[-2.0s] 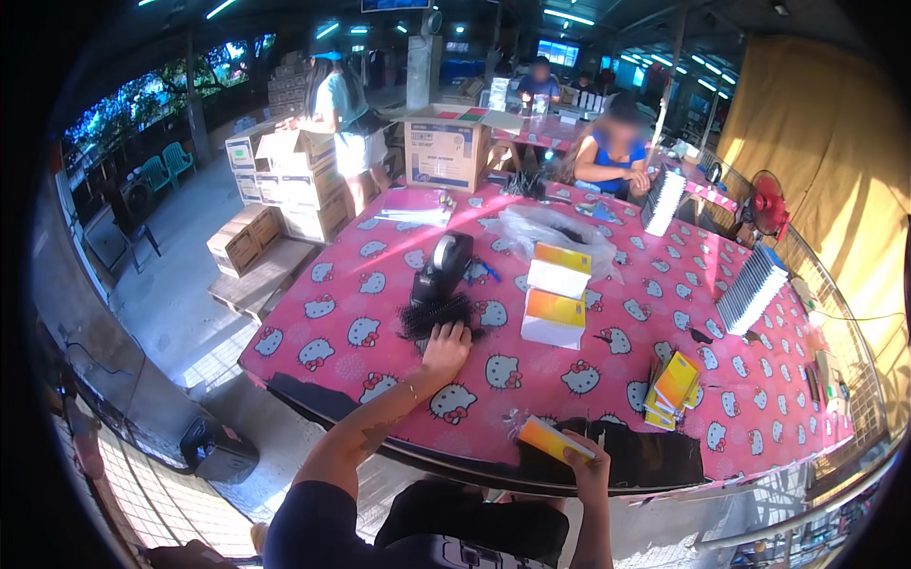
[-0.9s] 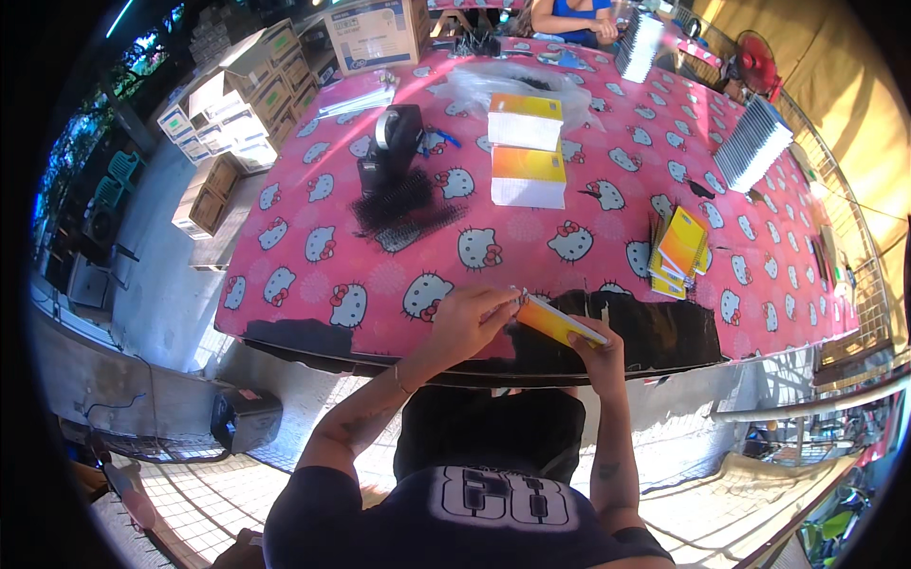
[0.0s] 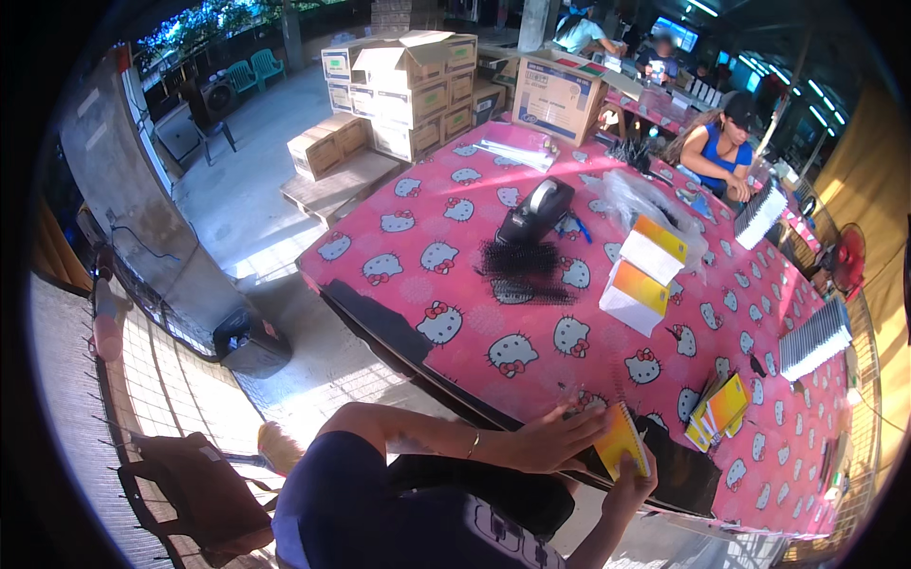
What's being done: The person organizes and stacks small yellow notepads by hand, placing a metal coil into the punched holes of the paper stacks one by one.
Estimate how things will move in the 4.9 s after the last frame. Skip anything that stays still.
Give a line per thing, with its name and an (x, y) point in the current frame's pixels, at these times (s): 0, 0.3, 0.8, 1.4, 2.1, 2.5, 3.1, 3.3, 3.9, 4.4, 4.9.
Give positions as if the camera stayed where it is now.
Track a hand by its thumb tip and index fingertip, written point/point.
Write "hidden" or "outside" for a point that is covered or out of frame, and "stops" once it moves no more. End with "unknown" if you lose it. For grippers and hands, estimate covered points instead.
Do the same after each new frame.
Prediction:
small yellow notepad: (622, 442) (618, 449) (624, 444) (607, 431) (627, 440) (621, 443) (712, 420) (734, 381) (735, 400) stops
small yellow notepad: (642, 289) (642, 289) (642, 289) (642, 289) (642, 289) (642, 289) (642, 289) (642, 289) (642, 289) (642, 287) (608, 436)
black metal spiral coil: (621, 408) (606, 401) (584, 390) (603, 409) (608, 419) (604, 418) (678, 395) (703, 386) hidden hidden hidden
left hand: (595, 457)/(620, 410) (582, 475)/(612, 434) (601, 463)/(629, 415) (598, 472)/(630, 432) (620, 455)/(631, 445) (616, 454)/(626, 447) (673, 439)/(683, 421) (701, 406)/(709, 387) (715, 380)/(729, 384) (620, 304)/(637, 298) (602, 391)/(617, 379)
right hand: (625, 451)/(635, 440) (626, 450)/(634, 437) (616, 449)/(624, 432) (598, 446)/(603, 431) (626, 463)/(630, 450) (627, 460)/(627, 454) (646, 443)/(674, 428) (681, 423)/(708, 405) (746, 413)/(742, 408) (690, 439)/(699, 429) (618, 443)/(632, 435)

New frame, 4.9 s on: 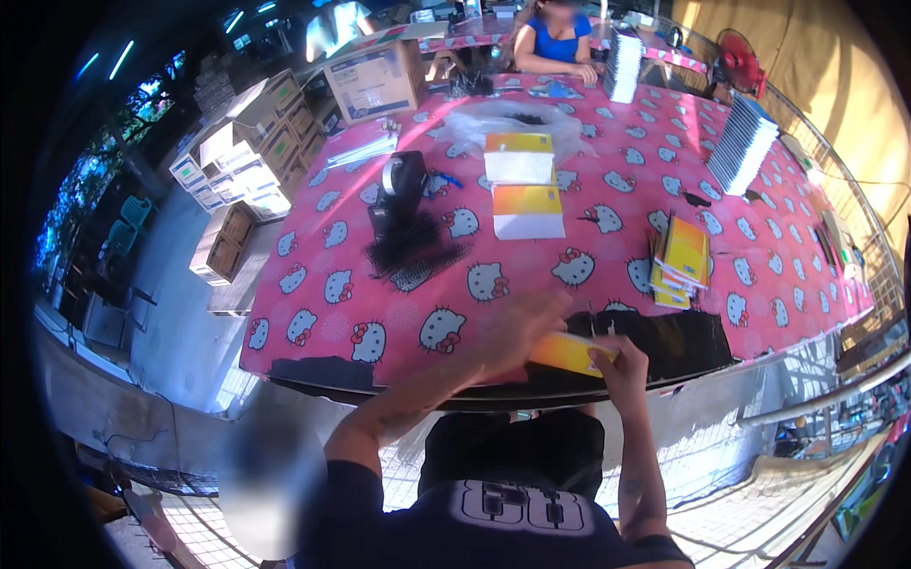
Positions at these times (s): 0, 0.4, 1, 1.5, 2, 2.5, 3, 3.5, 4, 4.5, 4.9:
small yellow notepad: (572, 353) (568, 350) (571, 348) (570, 350) (572, 355) (586, 356) (589, 359) (592, 347) (569, 346) (566, 348) (577, 350)
black metal spiral coil: hidden hidden (519, 326) (515, 319) (521, 330) (538, 324) (546, 326) (567, 320) (541, 329) (544, 334) (554, 337)
left hand: (540, 316)/(546, 297) (463, 261)/(459, 245) (513, 327)/(516, 324) (522, 335)/(527, 322) (538, 340)/(545, 326) (562, 371)/(556, 328) (573, 380)/(570, 331) (582, 372)/(580, 325) (581, 398)/(585, 348) (587, 400)/(588, 344) (588, 399)/(593, 345)
right hand: (590, 352)/(597, 337) (581, 356)/(599, 334) (576, 359)/(574, 342) (577, 360)/(573, 343) (582, 362)/(577, 348) (590, 360)/(590, 344) (590, 360)/(590, 344) (596, 354)/(596, 338) (583, 357)/(581, 338) (575, 363)/(572, 346) (574, 363)/(571, 348)

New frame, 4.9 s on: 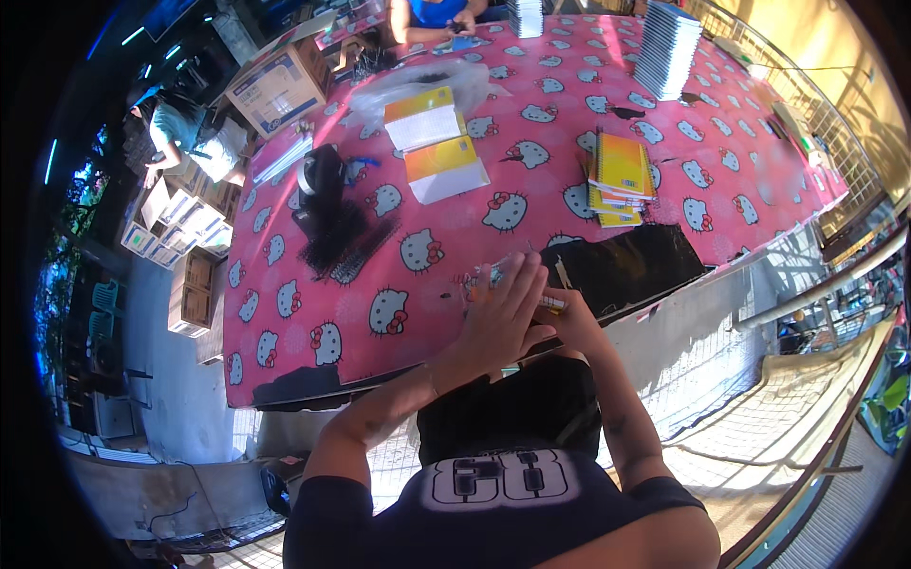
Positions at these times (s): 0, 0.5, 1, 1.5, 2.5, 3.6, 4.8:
small yellow notepad: (527, 299) (531, 303) (541, 311) (636, 132) (627, 162) stops
small yellow notepad: (440, 158) (440, 158) (440, 158) (440, 158) (438, 162) (530, 288) (532, 303)
black metal spiral coil: (498, 292) (510, 296) (512, 293) (636, 125) hidden hidden hidden
left hand: (551, 347)/(541, 290) (543, 307)/(548, 293) (543, 311)/(549, 297) (463, 183)/(455, 159) (438, 187)/(446, 170) (382, 237)/(371, 227) (493, 296)/(496, 271)
right hand: (530, 312)/(524, 297) (568, 302)/(560, 291) (566, 295)/(565, 293) (640, 163)/(642, 142) (639, 162)/(663, 142) (546, 296)/(542, 279) (547, 308)/(539, 294)

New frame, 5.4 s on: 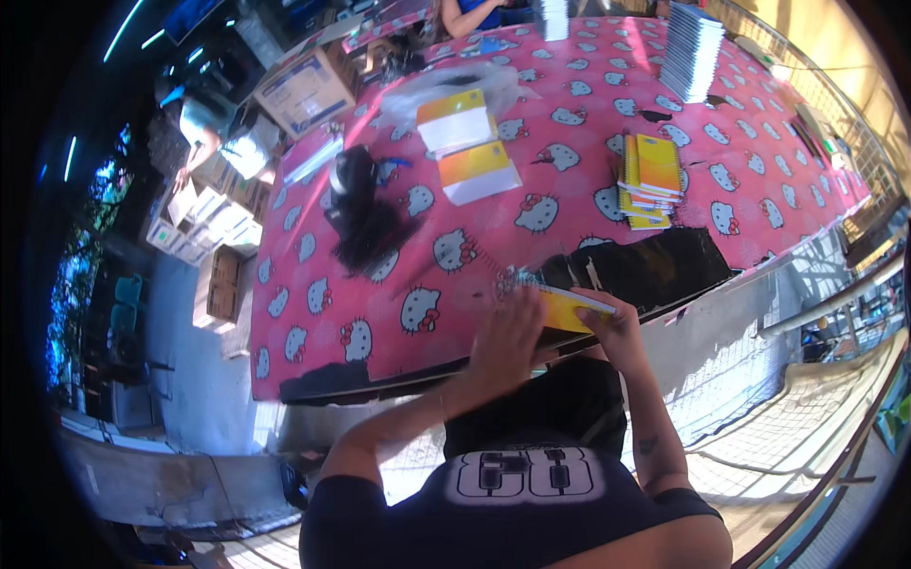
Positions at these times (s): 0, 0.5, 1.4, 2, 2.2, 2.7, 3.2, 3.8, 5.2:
small yellow notepad: (572, 309) (572, 303) (545, 308) (563, 310) (567, 316) (610, 247) (655, 160) stops
small yellow notepad: (474, 162) (474, 162) (474, 162) (474, 162) (474, 162) (474, 162) (470, 166) (577, 296) (565, 295)
black metal spiral coil: (510, 273) (531, 283) (529, 297) (538, 298) (542, 296) (618, 253) hidden hidden hidden
left hand: (554, 338)/(530, 283) (561, 331)/(538, 277) (581, 355)/(575, 296) (575, 311)/(571, 301) (574, 313)/(572, 305) (537, 220)/(543, 198) (463, 192)/(471, 180) (542, 294)/(561, 276) (509, 277)/(508, 282)
right hand: (577, 313)/(571, 297) (576, 311)/(566, 293) (564, 314)/(557, 295) (595, 315)/(591, 299) (594, 312)/(595, 304) (625, 268)/(624, 224) (581, 257)/(602, 201) (579, 302)/(597, 268) (575, 303)/(569, 288)

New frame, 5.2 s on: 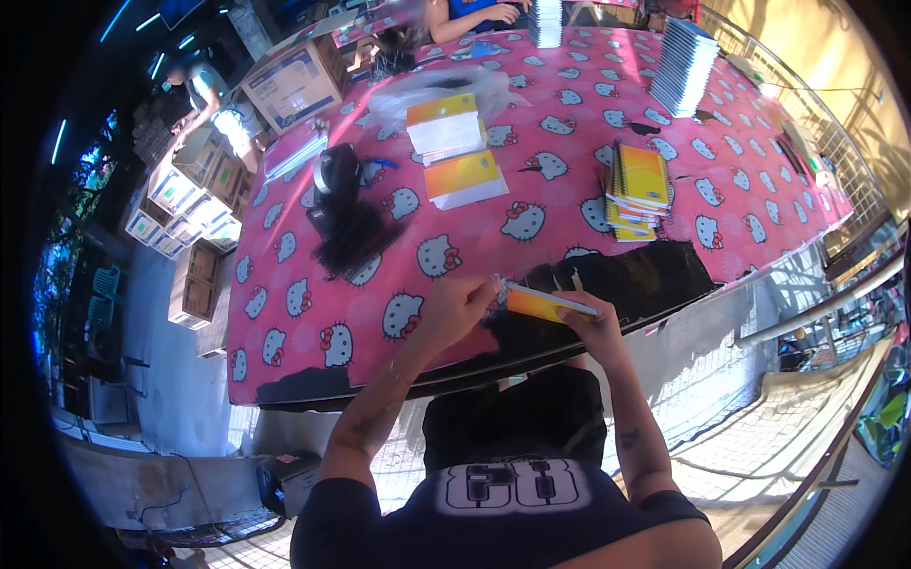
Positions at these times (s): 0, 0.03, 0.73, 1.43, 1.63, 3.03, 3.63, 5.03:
small yellow notepad: (549, 304) (552, 302) (549, 312) (567, 311) (577, 313) (537, 309) (551, 315) (643, 168)
small yellow notepad: (461, 174) (461, 174) (461, 174) (461, 174) (461, 174) (461, 174) (461, 174) (478, 184)
black metal spiral coil: (495, 284) (498, 282) (506, 285) (519, 281) (532, 277) (520, 297) (520, 301) hidden
left hand: (495, 285)/(494, 290) (496, 284)/(494, 288) (524, 297)/(518, 257) (544, 368)/(533, 312) (560, 356)/(545, 291) (565, 374)/(561, 313) (560, 314)/(560, 306) (469, 201)/(479, 181)
right hand: (560, 312)/(554, 297) (560, 313)/(554, 297) (556, 316)/(552, 300) (569, 310)/(566, 291) (567, 314)/(564, 294) (547, 324)/(539, 306) (564, 324)/(561, 309) (641, 175)/(676, 151)

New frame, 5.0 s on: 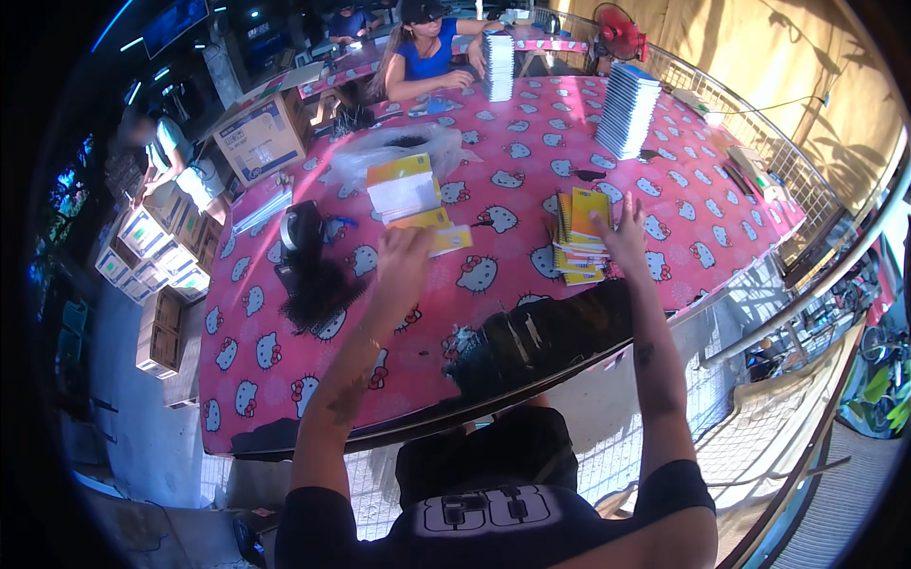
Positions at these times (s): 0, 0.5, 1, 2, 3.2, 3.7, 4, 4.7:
small yellow notepad: (434, 240) (509, 341) (506, 346) (506, 349) (507, 358) (496, 358) (492, 361) (508, 362)
black metal spiral coil: hidden hidden hidden (450, 334) (450, 339) (460, 346) (464, 349) (472, 353)
left hand: (427, 256)/(435, 237) (495, 345)/(491, 312) (374, 295)/(371, 284) (460, 331)/(462, 314) (506, 417)/(490, 368) (514, 410)/(498, 359) (523, 397)/(507, 346) (519, 366)/(519, 350)
right hand: (589, 219)/(622, 193) (525, 345)/(533, 334) (523, 353)/(517, 339) (519, 354)/(512, 340) (518, 356)/(512, 337) (507, 362)/(497, 347) (505, 373)/(496, 355) (519, 371)/(514, 352)

